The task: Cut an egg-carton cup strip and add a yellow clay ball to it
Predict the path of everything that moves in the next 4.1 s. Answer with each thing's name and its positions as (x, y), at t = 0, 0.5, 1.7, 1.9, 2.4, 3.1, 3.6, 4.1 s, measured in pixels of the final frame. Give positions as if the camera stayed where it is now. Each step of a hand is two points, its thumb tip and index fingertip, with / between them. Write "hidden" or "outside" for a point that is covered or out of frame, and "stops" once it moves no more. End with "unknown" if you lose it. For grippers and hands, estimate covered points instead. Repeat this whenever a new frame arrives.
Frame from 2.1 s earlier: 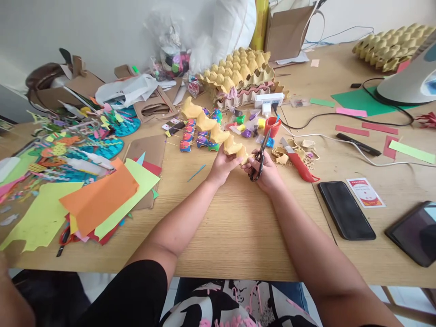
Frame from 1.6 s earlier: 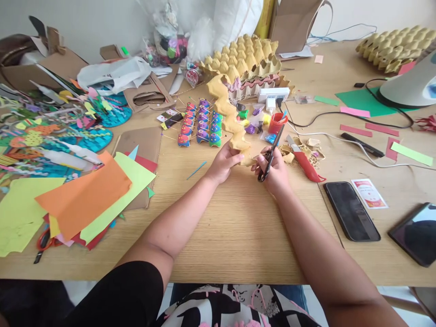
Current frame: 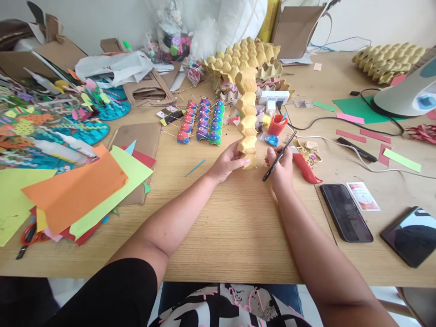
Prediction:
yellow egg-carton cup strip: (247, 114) (251, 113) (250, 116) (260, 124) (272, 132) (260, 140) (257, 143) (254, 145)
black-handled scissors: (280, 155) (266, 159) (278, 156) (283, 155) (284, 155) (276, 159) (273, 159) (272, 160)
left hand: (251, 161)/(251, 143) (250, 159)/(251, 143) (248, 158)/(249, 146) (253, 165)/(255, 145) (254, 167)/(259, 149) (250, 155)/(251, 154) (249, 153)/(248, 158) (247, 149)/(245, 161)
right hand: (268, 148)/(272, 150) (253, 156)/(261, 151) (261, 150)/(270, 149) (266, 149)/(275, 147) (268, 153)/(278, 148) (261, 158)/(268, 152) (258, 160)/(265, 153) (257, 160)/(263, 153)

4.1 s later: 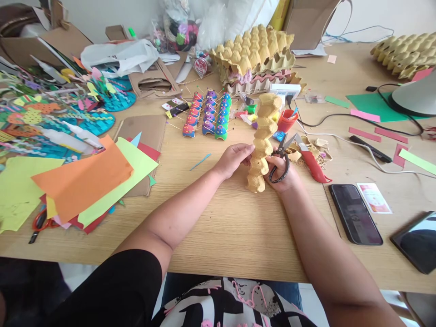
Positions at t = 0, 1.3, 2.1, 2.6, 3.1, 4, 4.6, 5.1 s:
yellow egg-carton cup strip: (263, 141) (270, 137) (269, 135) (249, 137) (246, 140) (240, 154) (242, 160) (243, 160)
black-handled scissors: (281, 156) (289, 155) (288, 154) (280, 154) (270, 155) (259, 157) stops
left hand: (256, 144)/(252, 157) (267, 159)/(264, 158) (254, 141)/(258, 143) (240, 129)/(252, 138) (238, 133)/(246, 139) (230, 123)/(249, 141) (229, 123)/(250, 143) (230, 127)/(250, 143)
right hand: (265, 157)/(272, 149) (273, 151)/(283, 149) (273, 152)/(280, 146) (260, 156)/(269, 147) (247, 161)/(261, 148) (254, 160)/(256, 152) stops

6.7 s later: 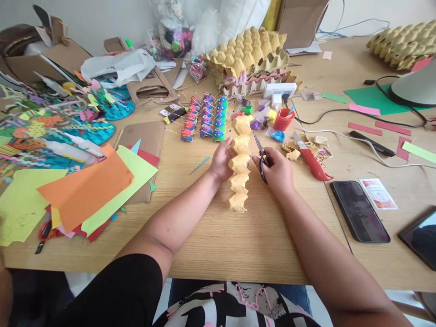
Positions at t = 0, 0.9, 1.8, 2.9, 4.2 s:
yellow egg-carton cup strip: (240, 162) (245, 156) (268, 146) (233, 128) (215, 144)
black-handled scissors: (262, 157) (269, 155) (294, 149) (282, 154) (270, 157)
left hand: (230, 129)/(243, 147) (231, 127)/(248, 140) (266, 170)/(267, 174) (252, 145)/(247, 146) (229, 131)/(233, 136)
right hand: (250, 156)/(258, 156) (252, 158)/(258, 153) (277, 145)/(272, 144) (275, 143)/(275, 146) (253, 154)/(262, 150)

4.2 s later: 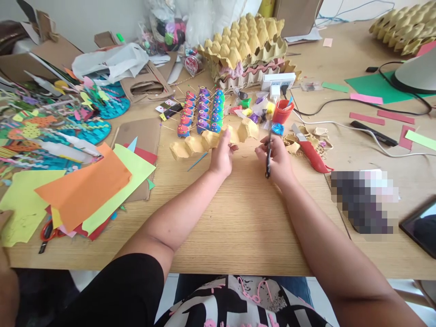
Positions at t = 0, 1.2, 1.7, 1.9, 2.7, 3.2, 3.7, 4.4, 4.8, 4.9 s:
yellow egg-carton cup strip: (213, 139) (208, 141) (217, 138) (216, 138) (220, 135) stops
left hand: (226, 125)/(231, 130) (223, 128)/(225, 129) (216, 120)/(229, 127) (220, 122)/(225, 120) (234, 127)/(234, 116) (234, 125)/(232, 116) (233, 127)/(231, 116) (240, 130)/(235, 118) (241, 132)/(231, 114) (241, 133)/(231, 113)
right hand: (251, 147)/(261, 143) (249, 150)/(254, 147) (250, 147)/(256, 146) (250, 148)/(256, 147) (252, 146)/(260, 145) (254, 144)/(262, 145) (255, 143)/(263, 146) (257, 141)/(264, 148) (255, 143)/(263, 152) (255, 143)/(264, 153)

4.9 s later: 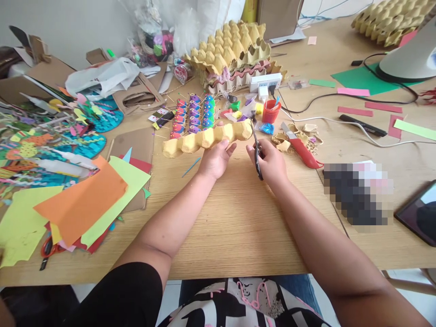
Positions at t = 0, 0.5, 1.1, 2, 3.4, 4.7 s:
left hand: (229, 136)/(219, 117) (223, 129)/(228, 126) (225, 135)/(225, 126) (228, 137)/(225, 142) (229, 138)/(224, 142) (220, 136)/(220, 134)
right hand: (244, 144)/(254, 154) (247, 142)/(254, 147) (245, 144)/(252, 146) (246, 143)/(253, 145) (248, 141)/(254, 146) (251, 148)/(253, 143)

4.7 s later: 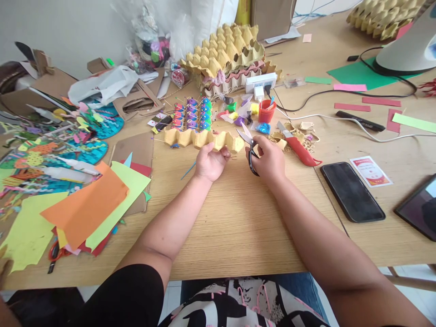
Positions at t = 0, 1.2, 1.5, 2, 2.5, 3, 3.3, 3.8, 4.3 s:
yellow egg-carton cup strip: (204, 139) (205, 138) (205, 138) (206, 132) (222, 98) (263, 84) (276, 82) (287, 81) (272, 83)
black-handled scissors: (251, 148) (261, 144) (263, 143) (261, 144) (272, 145) (275, 146) (273, 148) (275, 149) (271, 150)
left hand: (215, 138)/(216, 136) (205, 130)/(216, 135) (212, 133)/(218, 136) (226, 140)/(224, 139) (245, 155)/(237, 138) (256, 168)/(254, 146) (256, 166)/(257, 145) (255, 167)/(260, 144) (256, 167)/(249, 136)

